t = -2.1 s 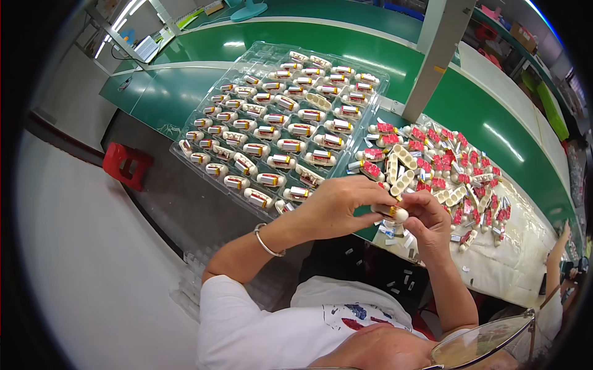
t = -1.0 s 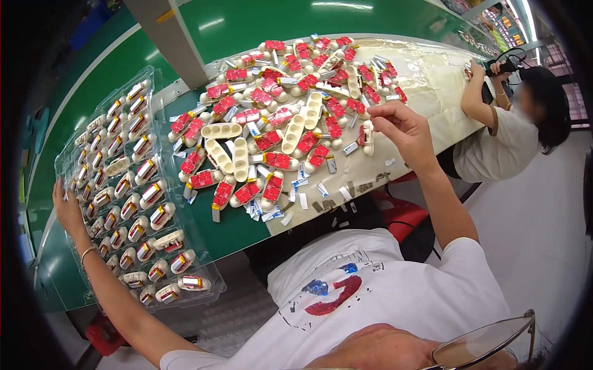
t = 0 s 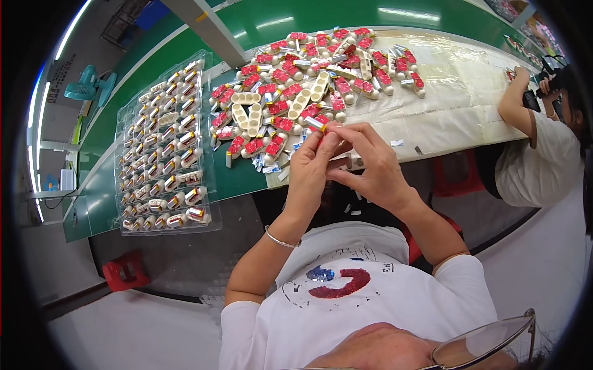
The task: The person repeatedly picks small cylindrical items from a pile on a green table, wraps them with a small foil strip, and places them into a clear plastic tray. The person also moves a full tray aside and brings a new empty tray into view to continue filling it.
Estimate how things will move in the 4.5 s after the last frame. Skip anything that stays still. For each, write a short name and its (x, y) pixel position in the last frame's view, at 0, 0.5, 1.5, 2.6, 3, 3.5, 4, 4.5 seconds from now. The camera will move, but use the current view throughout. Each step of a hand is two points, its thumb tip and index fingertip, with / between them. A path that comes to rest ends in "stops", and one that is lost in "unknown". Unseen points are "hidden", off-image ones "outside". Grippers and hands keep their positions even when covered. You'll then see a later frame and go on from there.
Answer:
cream toy piece with red foil label: (341, 162) (318, 179) (314, 170) (312, 170) (306, 170) (308, 178) (299, 157) (291, 162)
left hand: (331, 134)/(341, 124) (315, 164)/(324, 164) (310, 160)/(312, 153) (306, 158)/(303, 150) (300, 159)/(300, 151) (298, 164)/(308, 156) (307, 168)/(295, 141) (298, 170)/(288, 147)
right hand: (333, 166)/(336, 129) (335, 160)/(321, 151) (325, 153)/(323, 148) (319, 152)/(322, 150) (322, 143)/(327, 143) (324, 163)/(313, 140) (320, 155)/(311, 135) (314, 162)/(296, 145)

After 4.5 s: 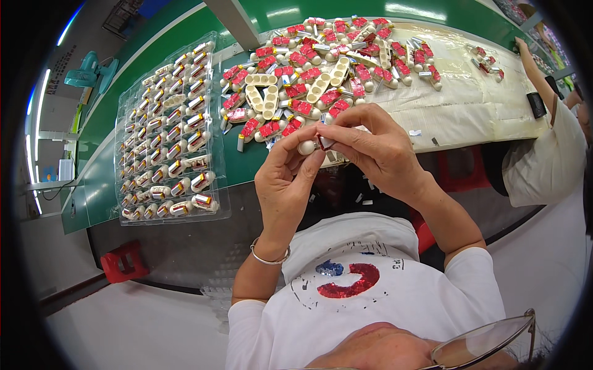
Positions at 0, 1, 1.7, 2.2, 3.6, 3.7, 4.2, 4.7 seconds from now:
cream toy piece with red foil label: (315, 145) (325, 137) (329, 139) (324, 136) (317, 137) (316, 138) (314, 136) (315, 132)
left hand: (322, 154)/(311, 129) (323, 149)/(312, 132) (303, 143)/(307, 128) (315, 150)/(309, 131) (301, 136)/(303, 125) (300, 136)/(303, 126) (318, 152)/(307, 123) (318, 145)/(315, 123)
right hand: (338, 146)/(323, 127) (339, 154)/(334, 116) (344, 149)/(344, 134) (341, 150)/(348, 145) (337, 121)/(324, 126) (337, 122)/(324, 127) (329, 142)/(321, 119) (323, 135)/(317, 118)

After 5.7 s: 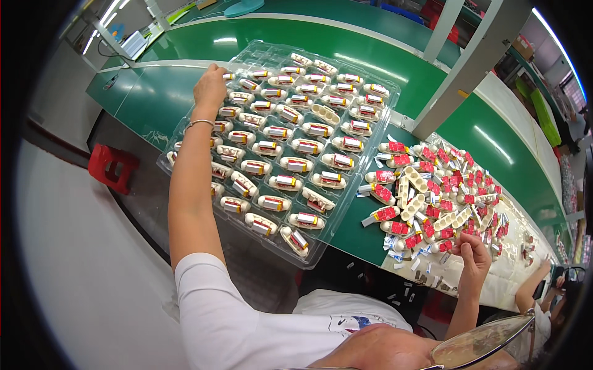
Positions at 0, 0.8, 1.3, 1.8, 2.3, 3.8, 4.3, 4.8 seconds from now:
cream toy piece with red foil label: (478, 237) (478, 237) (478, 238) (459, 277) (435, 283) (437, 283) (426, 281) (438, 290)
left hand: (223, 77)/(226, 73) (253, 72)/(258, 60) (428, 239)/(439, 234) (453, 277)/(459, 264) (440, 267)/(442, 267) (440, 268)/(441, 264) (435, 261)/(437, 264) (442, 268)/(443, 267)
right hand: (465, 244)/(462, 235) (471, 248)/(477, 237) (475, 252)/(480, 249) (468, 272)/(469, 264) (449, 272)/(457, 268) (450, 270)/(454, 271) (462, 276)/(459, 271) (455, 279)/(460, 265)

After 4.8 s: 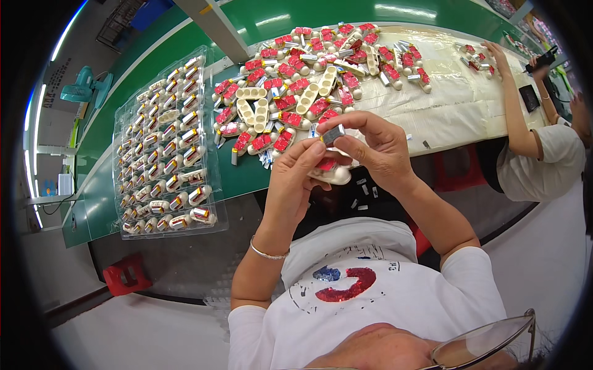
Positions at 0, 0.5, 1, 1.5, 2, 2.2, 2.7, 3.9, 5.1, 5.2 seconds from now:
cream toy piece with red foil label: (329, 170) (320, 148) (313, 148) (305, 149) (307, 154) (308, 154) (311, 149) (308, 149) (296, 142) (298, 144)
left hand: (314, 145)/(330, 141) (321, 156)/(314, 132) (312, 153)/(311, 131) (312, 157)/(302, 132) (315, 166)/(306, 136) (315, 166)/(306, 137) (298, 152)/(298, 139) (314, 163)/(304, 145) (290, 149)/(287, 137) (294, 151)/(290, 139)
right hand: (337, 144)/(330, 126) (342, 140)/(334, 121) (335, 145)/(320, 123) (330, 156)/(321, 138) (336, 159)/(319, 144) (337, 160)/(320, 146) (328, 160)/(319, 132) (328, 160)/(321, 129) (308, 140)/(302, 130) (309, 140)/(304, 131)

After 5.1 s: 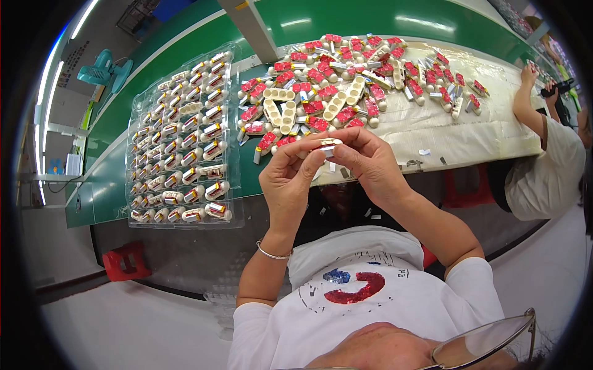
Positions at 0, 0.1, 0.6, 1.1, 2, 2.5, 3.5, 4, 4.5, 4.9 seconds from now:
cream toy piece with red foil label: (325, 148) (327, 150) (218, 118) (136, 123) hidden hidden hidden hidden hidden hidden
cream toy piece with red foil label: (345, 117) (345, 117) (345, 117) (345, 117) (345, 117) (348, 118) (348, 151) (353, 154) (354, 154) (340, 159)
left hand: (320, 155)/(317, 142) (323, 157)/(320, 144) (223, 122)/(218, 107) (138, 123)/(136, 121) (165, 98)/(168, 88) (345, 131)/(346, 116) (345, 132)/(350, 134) (350, 133)/(354, 135) (350, 139)/(352, 136) (333, 137)/(346, 138)
right hand: (337, 147)/(331, 137) (337, 147)/(332, 138) (333, 148)/(325, 127) (397, 116)/(390, 112) (385, 137)/(386, 121) (365, 112)/(366, 105) (360, 136)/(363, 133) (364, 140)/(370, 136) (365, 136)/(368, 134) (390, 148)/(383, 142)

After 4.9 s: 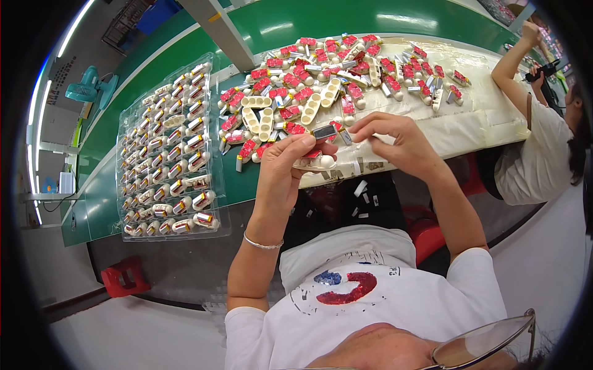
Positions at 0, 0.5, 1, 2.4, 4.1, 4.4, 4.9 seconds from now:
cream toy piece with red foil label: (315, 160) (327, 163) (321, 146) (305, 146) (221, 133) (130, 124) hidden
left hand: (307, 139)/(320, 138) (317, 149)/(325, 129) (320, 154)/(315, 129) (298, 153)/(288, 129) (231, 143)/(226, 127) (132, 125)/(128, 123) (135, 125)/(138, 117)
right hand: (367, 144)/(360, 139) (346, 140)/(342, 126) (340, 151)/(334, 132) (332, 167)/(322, 132) (292, 148)/(274, 118) (349, 119)/(339, 101) (378, 121)/(374, 107)

